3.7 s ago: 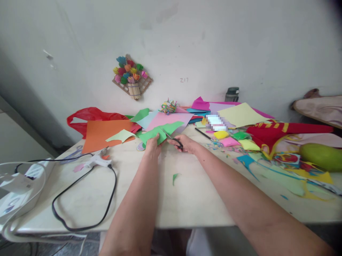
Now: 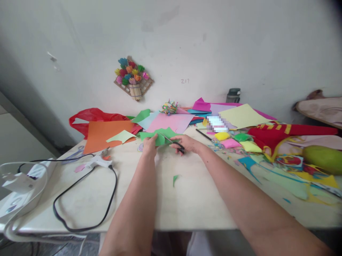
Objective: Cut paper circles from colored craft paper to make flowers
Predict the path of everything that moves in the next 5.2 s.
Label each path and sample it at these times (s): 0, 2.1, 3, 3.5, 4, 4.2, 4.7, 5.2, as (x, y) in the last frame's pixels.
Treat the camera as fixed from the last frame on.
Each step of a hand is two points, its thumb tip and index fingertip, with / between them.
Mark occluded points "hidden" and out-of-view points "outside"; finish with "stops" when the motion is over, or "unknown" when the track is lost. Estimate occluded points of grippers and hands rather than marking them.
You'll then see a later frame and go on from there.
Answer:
green paper sheet: (160, 134) (165, 136) stops

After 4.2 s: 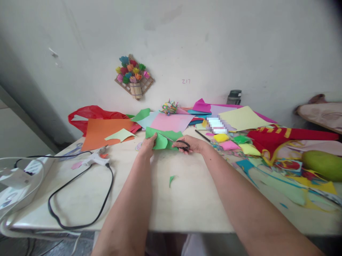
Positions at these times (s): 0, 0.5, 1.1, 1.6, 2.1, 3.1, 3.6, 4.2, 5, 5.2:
green paper sheet: (164, 137) (166, 137) (165, 138) (165, 138) (165, 137) (164, 131) (164, 130) (164, 131) (167, 131) (167, 133)
black-handled scissors: (181, 143) (180, 142) (180, 142) (181, 143) (180, 140) (173, 140) (174, 138) stops
left hand: (158, 133)/(157, 133) (159, 133)/(158, 133) (159, 133)/(157, 133) (157, 132)/(157, 131) (150, 127)/(156, 135) (160, 128)/(158, 129) (161, 129)/(159, 129) (160, 127)/(157, 128) (158, 121)/(155, 122) (159, 126)/(157, 125)
right hand: (173, 145)/(174, 148) (174, 143)/(174, 147) (174, 144)/(173, 148) (174, 146)/(173, 150) (173, 142)/(174, 145) (165, 141)/(168, 143) (168, 139)/(172, 142) (167, 141)/(171, 143) (169, 136)/(169, 141) (170, 138)/(170, 143)

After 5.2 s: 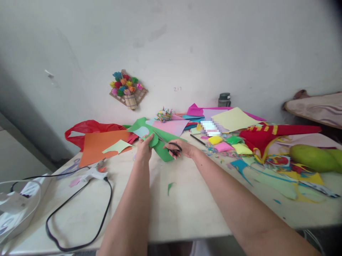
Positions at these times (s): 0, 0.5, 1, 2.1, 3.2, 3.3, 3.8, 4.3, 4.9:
left hand: (154, 135)/(152, 134) (156, 138)/(153, 137) (156, 138)/(153, 137) (155, 137)/(151, 141) (153, 137)/(150, 139) (153, 137)/(150, 139) (157, 139)/(156, 138) (155, 137)/(154, 136) (155, 137)/(152, 141)

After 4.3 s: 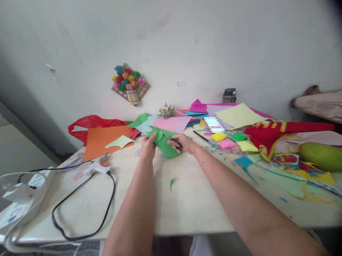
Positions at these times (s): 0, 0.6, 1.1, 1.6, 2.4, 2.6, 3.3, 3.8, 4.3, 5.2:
green paper sheet: (165, 142) (167, 141) (166, 142) (166, 142) (166, 143) (166, 143) (160, 137) (166, 129) (166, 134) (165, 139)
black-handled scissors: (173, 141) (174, 141) (174, 142) (174, 142) (174, 142) (174, 142) (168, 137) (167, 136) (171, 140) (170, 142)
small green paper circle: hidden (158, 139) (158, 139) (157, 140) (158, 138) (157, 138) (151, 145) (146, 150) hidden hidden
right hand: (167, 143)/(171, 144) (168, 144)/(171, 146) (168, 144)/(172, 146) (168, 145)/(173, 147) (168, 144)/(172, 146) (168, 144)/(173, 146) (164, 137)/(165, 142) (162, 136)/(162, 141) (166, 143)/(168, 146) (166, 144)/(167, 146)

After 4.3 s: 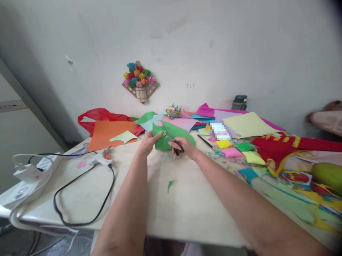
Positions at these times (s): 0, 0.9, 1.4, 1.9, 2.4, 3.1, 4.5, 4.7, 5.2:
left hand: (163, 134)/(164, 132) (162, 132)/(163, 130) (162, 133)/(163, 132) (163, 134)/(164, 132) (164, 134)/(164, 132) (164, 135)/(164, 132) (163, 136)/(161, 137) (163, 136)/(161, 138) (163, 137)/(159, 139)

